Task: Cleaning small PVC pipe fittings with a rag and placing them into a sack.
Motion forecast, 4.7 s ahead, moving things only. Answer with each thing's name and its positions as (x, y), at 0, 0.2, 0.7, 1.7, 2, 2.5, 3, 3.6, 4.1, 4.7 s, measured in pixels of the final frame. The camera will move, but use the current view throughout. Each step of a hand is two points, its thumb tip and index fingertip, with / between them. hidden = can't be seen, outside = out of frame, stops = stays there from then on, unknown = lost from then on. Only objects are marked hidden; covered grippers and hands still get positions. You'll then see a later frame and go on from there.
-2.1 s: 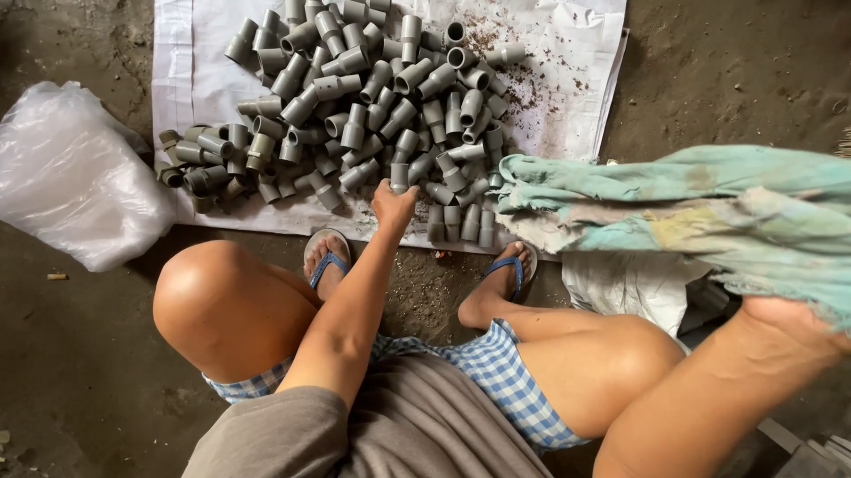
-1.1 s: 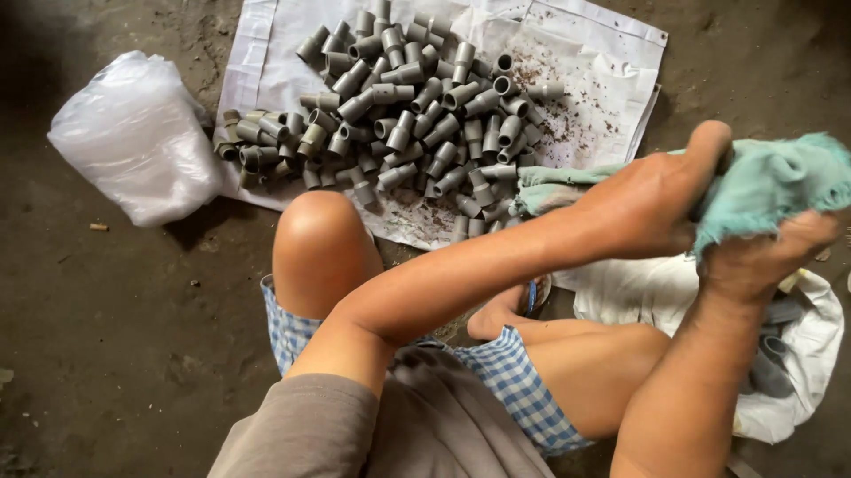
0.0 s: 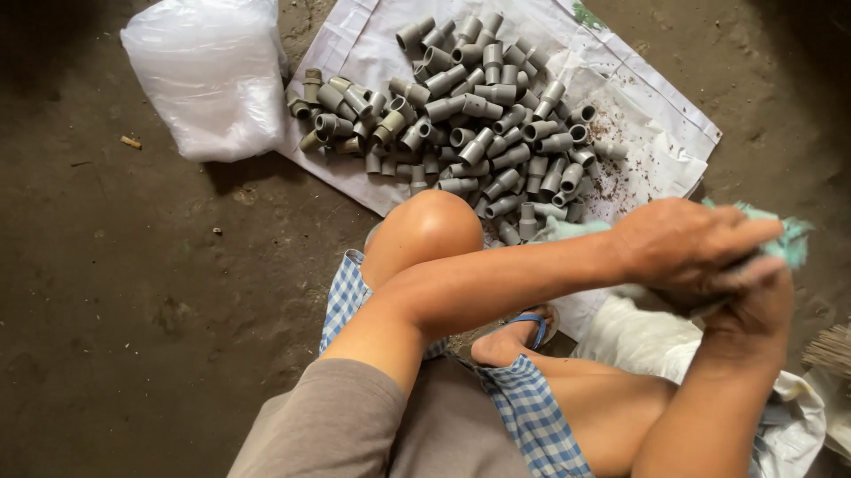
green stained rag: (778, 236) (758, 241) (758, 225) (738, 253) (721, 221) (731, 236) (766, 248) (739, 221) (778, 229) (705, 223)
gray PVC pipe fitting: hidden hidden hidden (674, 183) (655, 179) (718, 181) (705, 151) (709, 199) (711, 236) hidden
left hand: (769, 256)/(751, 228) (729, 190)/(719, 215) (755, 234)/(740, 216) (656, 130)/(652, 157) (638, 141)/(639, 165) (732, 213)/(735, 177) (717, 158)/(720, 149) (707, 215)/(684, 234) (705, 220)/(677, 220) (690, 175)/(668, 202)
right hand: (717, 221)/(735, 213) (741, 223)/(750, 214) (728, 235)/(771, 217) (822, 248)/(805, 218) (715, 237)/(722, 227) (756, 206)/(750, 199) (828, 244)/(827, 232) (780, 208)/(742, 190) (848, 224)/(794, 217) (740, 232)/(728, 225)

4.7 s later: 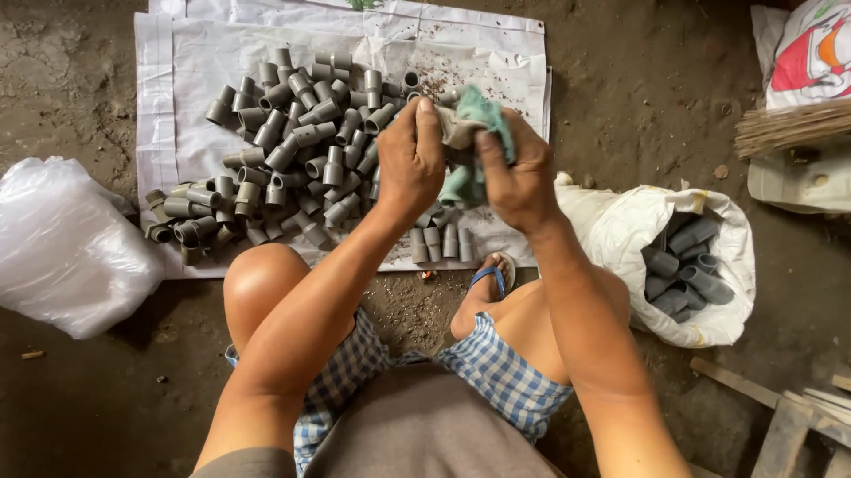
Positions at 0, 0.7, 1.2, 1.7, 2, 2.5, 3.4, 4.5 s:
green stained rag: (472, 130) (480, 181) (502, 161) (507, 140) (509, 156) (481, 151) (507, 119) (477, 124)
gray PVC pipe fitting: hidden hidden (423, 107) (471, 180) (466, 205) (446, 158) (473, 113) (434, 130)
left hand: (424, 102)/(440, 130) (449, 113)/(460, 141) (383, 67)/(411, 93) (470, 122)/(472, 130) (483, 155)/(488, 132) (442, 98)/(439, 120) (463, 99)/(447, 123) (441, 88)/(447, 136)
right hand: (495, 122)/(494, 119) (476, 131)/(474, 150) (547, 129)/(538, 117) (546, 115)/(549, 156) (542, 126)/(517, 154) (516, 138)/(501, 153) (470, 140)/(481, 129) (447, 147)/(458, 145)

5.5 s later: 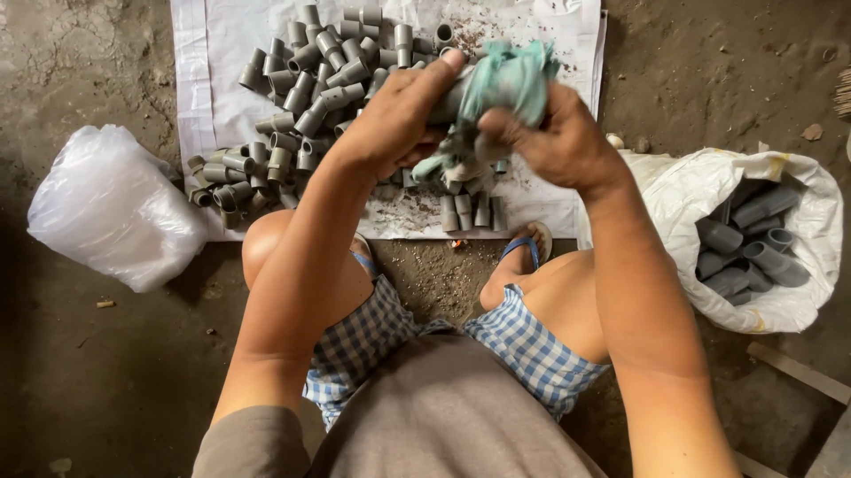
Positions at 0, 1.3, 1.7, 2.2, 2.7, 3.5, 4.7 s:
green stained rag: (503, 93) (499, 67) (538, 70) (526, 75) (507, 108) (546, 49) (525, 152)
gray PVC pipe fitting: (465, 96) (444, 42) (482, 57) (462, 53) (462, 69) (476, 64) (490, 131)
left hand: (468, 73)/(446, 122) (448, 52)/(450, 26) (504, 80)/(476, 20) (459, 61)/(437, 35) (458, 61)/(448, 30) (501, 77)/(478, 17) (520, 164)/(504, 172)
right hand: (488, 122)/(482, 114) (488, 77)/(494, 121) (559, 40)/(533, 60) (498, 67)/(512, 88) (463, 116)/(496, 143) (508, 78)/(512, 86) (519, 115)/(522, 145)

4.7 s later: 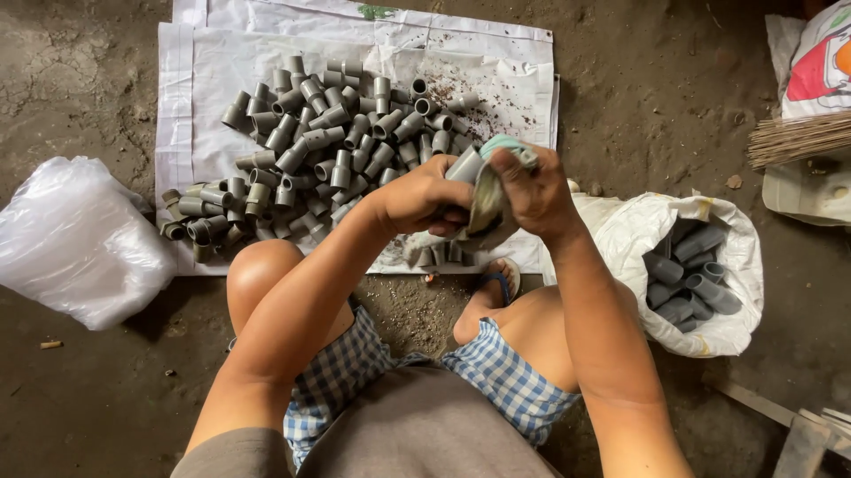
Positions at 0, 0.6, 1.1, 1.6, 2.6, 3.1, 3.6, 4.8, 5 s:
green stained rag: (495, 189) (481, 181) (505, 152) (535, 160) (628, 157) (685, 155) (598, 130) (517, 158) (521, 145)
gray PVC pipe fitting: (464, 170) (434, 88) (568, 108) (613, 106) hidden hidden hidden hidden hidden
gray PVC pipe fitting: (424, 256) (424, 256) (424, 256) (424, 256) (424, 256) (422, 246) (479, 130) (465, 148) (432, 126)
left hand: (491, 198)/(477, 205) (446, 99)/(446, 64) (468, 146)/(456, 89) (457, 143)/(446, 109) (431, 222)/(412, 223) (427, 251)/(404, 256) (456, 122)/(468, 127) (440, 138)/(430, 160) (400, 106)/(426, 133)
right hand: (488, 157)/(492, 182) (506, 120)/(517, 118) (539, 99)/(575, 93) (583, 95)/(618, 91) unknown

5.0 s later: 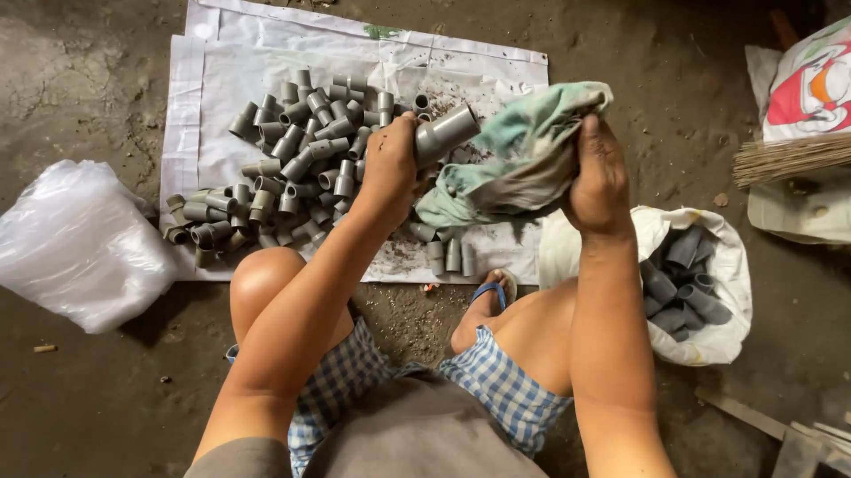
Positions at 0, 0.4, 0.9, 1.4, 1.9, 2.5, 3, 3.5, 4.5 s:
green stained rag: (525, 157) (477, 117) (532, 115) (465, 198) (470, 130) (464, 149) (443, 166) (444, 154) (505, 160)
gray PVC pipe fitting: (443, 135) (475, 152) (467, 141) hidden hidden hidden hidden hidden (441, 133)
left hand: (412, 117)/(435, 143) (441, 146)/(465, 163) (429, 128)/(443, 149) (464, 147)/(453, 164) (419, 128)/(419, 155) (440, 130)/(436, 161) (418, 117)/(419, 161) (422, 113)/(416, 152) (400, 110)/(421, 120)
right hand: (594, 117)/(560, 105) (501, 116)/(485, 113) (553, 129)/(533, 103) (479, 126)/(480, 161) (523, 138)/(525, 183) (488, 127)/(474, 133) (458, 155)/(465, 135) (443, 157)/(459, 135) (479, 140)/(468, 164)

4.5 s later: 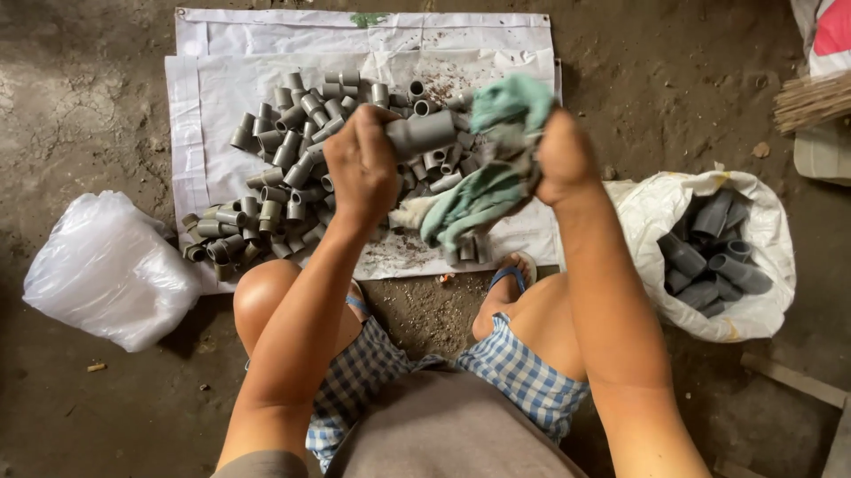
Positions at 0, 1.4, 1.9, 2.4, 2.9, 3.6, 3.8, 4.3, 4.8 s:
green stained rag: (492, 153) (514, 171) (486, 176) (436, 185) (426, 210) (411, 208) (445, 210) (446, 179) (449, 198)
gray PVC pipe fitting: (419, 134) (515, 73) (543, 57) (402, 128) (392, 129) (377, 134) (350, 124) (406, 142) (439, 131)
left hand: (373, 116)/(399, 121) (495, 213)/(495, 175) (472, 189)/(467, 136) (416, 86)/(429, 127) (430, 127)/(437, 104) (401, 133)/(432, 99) (305, 88)/(365, 70) (405, 108)/(456, 108) (422, 121)/(442, 95)
right hand: (461, 135)/(455, 161) (565, 95)/(539, 143) (582, 86)/(554, 113) (421, 174)/(444, 188) (435, 120)/(425, 127) (425, 153)/(424, 182) (476, 138)/(443, 170) (407, 176)/(438, 182) (427, 161)/(443, 152)

